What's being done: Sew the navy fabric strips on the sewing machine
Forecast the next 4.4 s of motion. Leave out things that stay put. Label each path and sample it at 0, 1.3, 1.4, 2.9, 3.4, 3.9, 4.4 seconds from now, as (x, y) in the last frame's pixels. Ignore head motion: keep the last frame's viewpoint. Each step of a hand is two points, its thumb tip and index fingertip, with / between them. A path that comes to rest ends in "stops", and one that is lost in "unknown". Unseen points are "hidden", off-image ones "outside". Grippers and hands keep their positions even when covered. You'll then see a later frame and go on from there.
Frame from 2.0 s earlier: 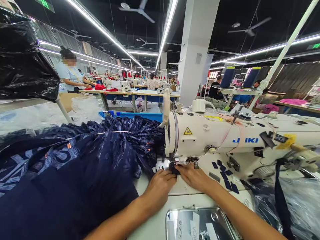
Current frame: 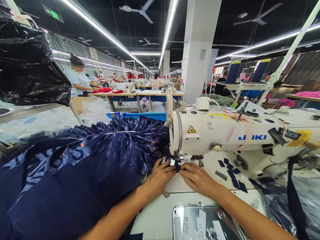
navy fabric strap: (178, 167) (176, 167) (176, 167) (176, 167) (176, 168) (166, 171) hidden
left hand: (166, 177)/(178, 174) (167, 170)/(170, 163) (168, 170)/(172, 163) outside/(202, 227) unknown
right hand: (184, 175)/(179, 176) (184, 166)/(181, 168) (184, 166)/(182, 168) (183, 167)/(180, 165) (183, 168)/(180, 166) (177, 188)/(170, 186) (112, 192)/(114, 186)

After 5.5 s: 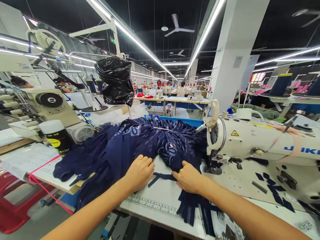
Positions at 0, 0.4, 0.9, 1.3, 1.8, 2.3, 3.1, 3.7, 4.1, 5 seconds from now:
tied bundle of navy garments: (135, 148) (138, 147) (136, 150) (138, 150) (139, 146) (140, 143) (147, 146) stops
navy fabric strap: hidden hidden hidden hidden hidden hidden (196, 168) (220, 199) (221, 188) (216, 171)
left hand: (153, 168)/(151, 171) (175, 152)/(178, 151) (165, 186)/(171, 184) (156, 184)/(167, 180) (170, 158)/(173, 163) (190, 171)/(190, 170) (192, 159)/(197, 162) (205, 201)/(208, 207) (218, 187)/(212, 192) (212, 184)/(219, 182)
right hand: (177, 181)/(175, 174) (185, 231)/(187, 222) (203, 184)/(196, 173) (195, 177)/(190, 165) (190, 169)/(186, 161) (190, 145)/(189, 140) (249, 172)/(244, 175) (229, 177)/(222, 175) (230, 178)/(226, 176) (225, 174)/(224, 178)

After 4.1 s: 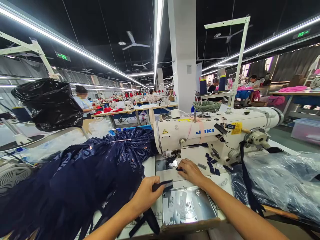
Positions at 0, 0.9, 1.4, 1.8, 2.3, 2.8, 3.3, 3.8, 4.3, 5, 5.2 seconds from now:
navy fabric strap: (163, 185) (169, 170) (169, 171) (169, 170) (169, 168) (168, 169) (168, 169) (170, 167) (170, 166) (167, 165) (166, 165)
small navy fabric tab: (179, 169) (176, 167) (175, 168) (171, 168) (171, 168) hidden hidden hidden hidden hidden hidden
left hand: (162, 185)/(154, 191) (166, 183)/(172, 179) (166, 185)/(171, 180) (167, 185)/(170, 182) (164, 183)/(169, 181) (164, 183)/(170, 180) (165, 180)/(170, 178) (168, 178)/(171, 175) (169, 175)/(171, 172) (161, 173)/(167, 173) (159, 169)/(165, 170)
right hand: (180, 171)/(178, 171) (179, 169)/(178, 173) (177, 166)/(177, 170) (172, 167)/(174, 170) (172, 167)/(173, 170) (172, 168)/(169, 171) (174, 170)/(168, 171) (178, 169)/(169, 167) (179, 167)/(170, 165) (174, 167)/(169, 167) (172, 169)/(168, 169)

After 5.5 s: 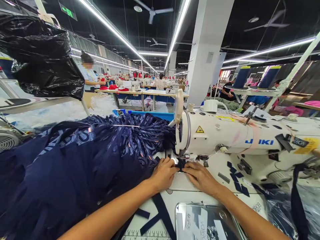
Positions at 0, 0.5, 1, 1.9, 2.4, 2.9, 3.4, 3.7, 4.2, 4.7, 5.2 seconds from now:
navy fabric strap: (162, 211) (162, 211) (162, 211) (162, 211) (162, 211) (162, 211) (162, 211) (162, 211) (162, 211) (165, 230) (184, 194)
left hand: (172, 172)/(180, 171) (171, 173)/(181, 174) (171, 176)/(180, 174) (168, 168)/(178, 168) (170, 168)/(172, 162) (169, 166)/(176, 159) (170, 165)/(176, 160) (171, 163)/(176, 158) (165, 188)/(168, 184) (164, 206)/(161, 206) (185, 193)/(177, 193)
right hand: (187, 173)/(180, 171) (188, 174)/(180, 174) (187, 174)/(182, 174) (188, 167)/(182, 165) (188, 163)/(183, 163) (187, 166)/(184, 166) (186, 165)/(184, 167) (186, 164)/(184, 165) (188, 166)/(183, 162) (220, 165)/(217, 168) (202, 176)/(193, 173)

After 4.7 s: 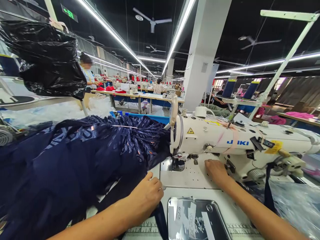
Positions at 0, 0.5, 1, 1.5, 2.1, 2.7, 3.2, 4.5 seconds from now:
navy fabric strap: (159, 215) (176, 183) (175, 173) (175, 174) (175, 170) (174, 168) stops
small navy fabric tab: hidden (190, 172) (187, 172) (178, 171) (177, 169) hidden hidden hidden
left hand: (158, 200)/(156, 200) (177, 187)/(171, 187) (171, 181)/(175, 182) (172, 192)/(176, 188) (171, 190)/(175, 187) (171, 190)/(176, 185) (173, 190)/(176, 186) (173, 185)/(177, 179)
right hand: (210, 165)/(207, 168) (193, 174)/(186, 172) (190, 173)/(187, 173) (181, 169)/(180, 174) (178, 169)/(177, 173) (180, 169)/(179, 173) (183, 173)/(178, 174) (183, 173)/(176, 171)

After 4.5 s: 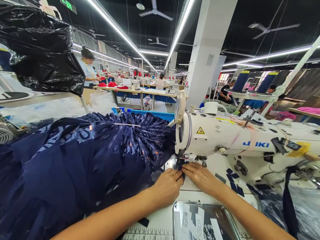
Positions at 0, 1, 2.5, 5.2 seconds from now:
navy fabric strap: (181, 169) (181, 166) (169, 164) (161, 173)
left hand: (178, 187)/(183, 180) (179, 180)/(183, 173) (163, 157)/(170, 147) (165, 134)/(167, 135)
right hand: (189, 174)/(181, 172) (190, 171)/(181, 166) (196, 163)/(196, 167) (194, 167)/(190, 165)

